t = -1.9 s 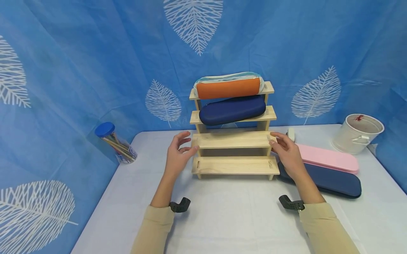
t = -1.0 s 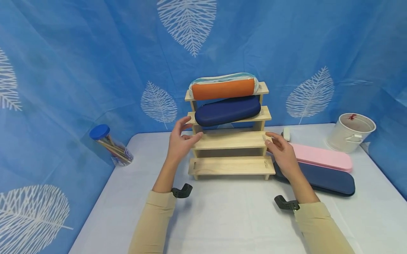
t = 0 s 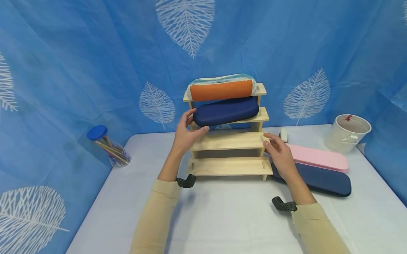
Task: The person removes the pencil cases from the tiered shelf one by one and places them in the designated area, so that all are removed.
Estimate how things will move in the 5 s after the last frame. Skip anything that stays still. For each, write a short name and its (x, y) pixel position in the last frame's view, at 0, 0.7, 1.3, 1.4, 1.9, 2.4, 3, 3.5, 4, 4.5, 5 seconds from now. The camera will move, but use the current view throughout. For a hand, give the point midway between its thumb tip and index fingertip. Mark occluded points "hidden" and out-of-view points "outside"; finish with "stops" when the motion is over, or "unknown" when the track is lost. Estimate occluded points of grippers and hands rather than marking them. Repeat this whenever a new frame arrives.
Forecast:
navy blue oval hard pencil case: (226, 111) (225, 112) (223, 113) (223, 114) (219, 117) (216, 120) (211, 124) (204, 126) (198, 128) (192, 128) (186, 128)
left hand: (202, 118) (206, 115) (203, 117) (202, 118) (198, 121) (194, 124) (188, 127) (180, 130) (175, 133) (169, 134) (162, 135)

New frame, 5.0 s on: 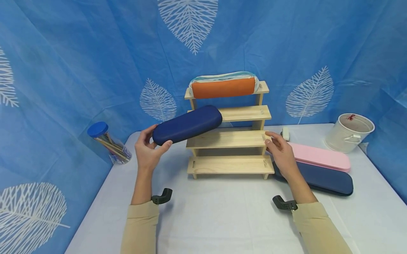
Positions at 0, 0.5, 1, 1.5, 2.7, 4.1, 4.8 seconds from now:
navy blue oval hard pencil case: (188, 126) (177, 125) (168, 125) (161, 125) (157, 132) (156, 142) (157, 146)
left hand: (164, 133) (153, 134) (144, 135) (139, 136) (137, 142) (138, 150) (139, 154)

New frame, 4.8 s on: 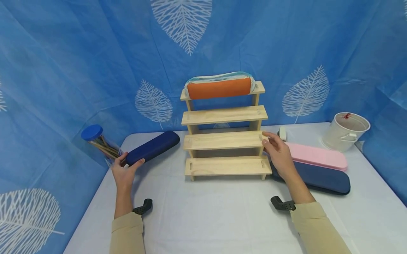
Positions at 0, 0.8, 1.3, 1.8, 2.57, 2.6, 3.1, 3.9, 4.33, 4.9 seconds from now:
navy blue oval hard pencil case: (153, 148) (155, 153) (157, 154) (158, 154) (165, 154) stops
left hand: (135, 156) (137, 159) (141, 163) (141, 163) (139, 157) (139, 157) (142, 150) (155, 133) (159, 124) (164, 112)

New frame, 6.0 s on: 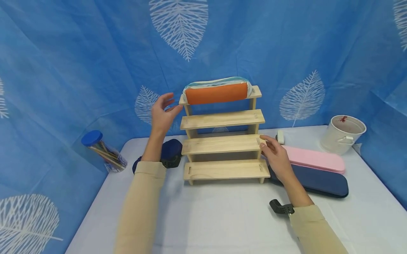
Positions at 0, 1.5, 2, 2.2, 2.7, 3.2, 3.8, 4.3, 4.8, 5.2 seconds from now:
orange and white zippered pencil pouch: (217, 91) (217, 90) (217, 92) (216, 94) (213, 96) (209, 100) (202, 104) (193, 107) (184, 113) (179, 118)
left hand: (178, 99) (194, 92) (195, 96) (195, 98) (190, 102) (184, 106) (177, 112) (165, 118) (158, 124) (153, 129)

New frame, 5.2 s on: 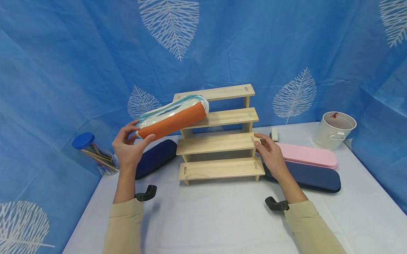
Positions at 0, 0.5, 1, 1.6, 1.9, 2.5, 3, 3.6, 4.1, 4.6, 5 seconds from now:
orange and white zippered pencil pouch: (172, 119) (167, 123) (161, 130) (153, 136) (148, 141) (141, 151) (138, 160) (140, 172) (144, 178) (146, 184) (147, 184)
left hand: (145, 131) (139, 135) (132, 140) (124, 147) (118, 154) (111, 166) (110, 175) (112, 187) (118, 192) (120, 198) (122, 199)

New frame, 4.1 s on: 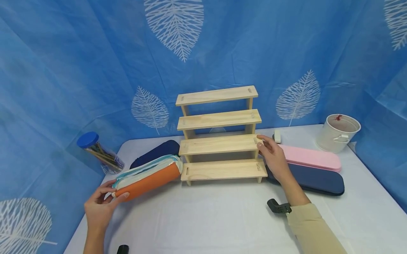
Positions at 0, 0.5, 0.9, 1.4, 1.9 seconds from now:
left hand: (121, 191) (123, 198) (125, 199) (127, 201) (126, 193)

